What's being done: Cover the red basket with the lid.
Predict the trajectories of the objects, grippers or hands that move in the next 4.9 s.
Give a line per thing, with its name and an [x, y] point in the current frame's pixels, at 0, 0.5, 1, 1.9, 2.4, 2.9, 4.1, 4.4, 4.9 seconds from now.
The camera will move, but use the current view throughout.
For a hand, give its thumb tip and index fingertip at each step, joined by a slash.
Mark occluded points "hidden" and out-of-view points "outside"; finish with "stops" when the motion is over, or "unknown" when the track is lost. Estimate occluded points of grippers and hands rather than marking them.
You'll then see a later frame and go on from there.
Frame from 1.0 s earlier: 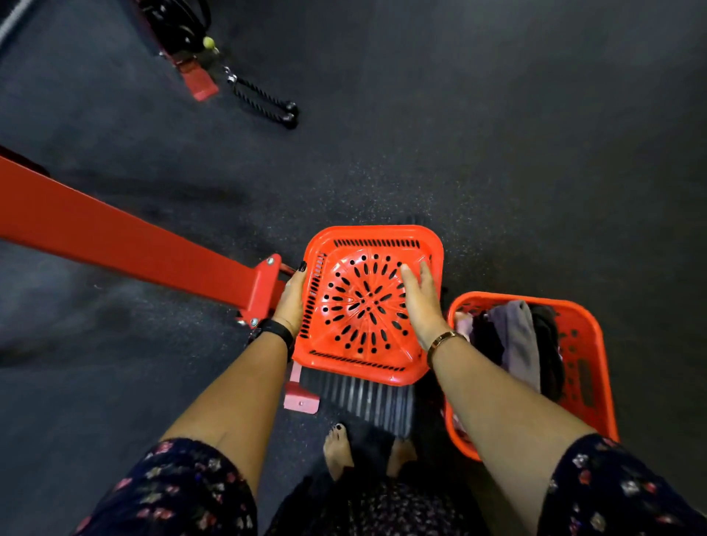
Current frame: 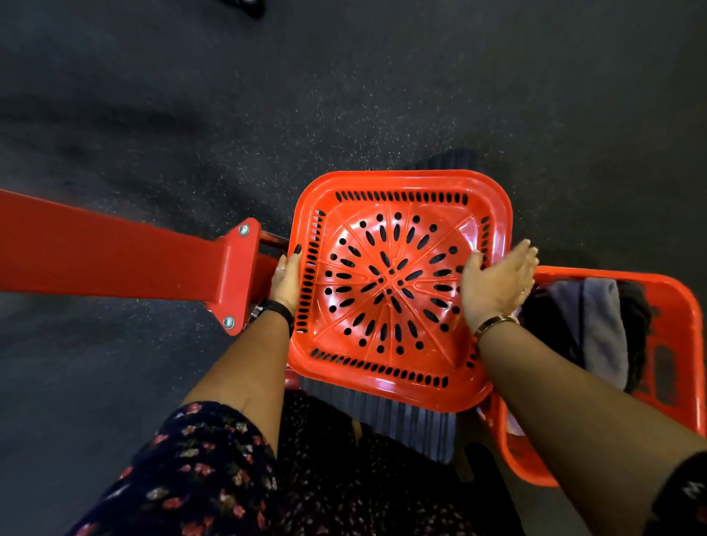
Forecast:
red perforated basket lid: [394, 286] [396, 282] [485, 254] outside outside outside [627, 364] [631, 378] [631, 381]
left hand: [302, 252]/[298, 268] [302, 242]/[311, 259] [338, 190]/[339, 218] outside outside [654, 269]/[647, 273] [592, 371]/[514, 352] [597, 378]/[519, 355] [604, 388]/[524, 363]
right hand: [480, 251]/[532, 239] [474, 248]/[527, 238] [653, 216]/outside outside outside outside outside/[703, 374] outside/[688, 379] [699, 413]/[685, 392]

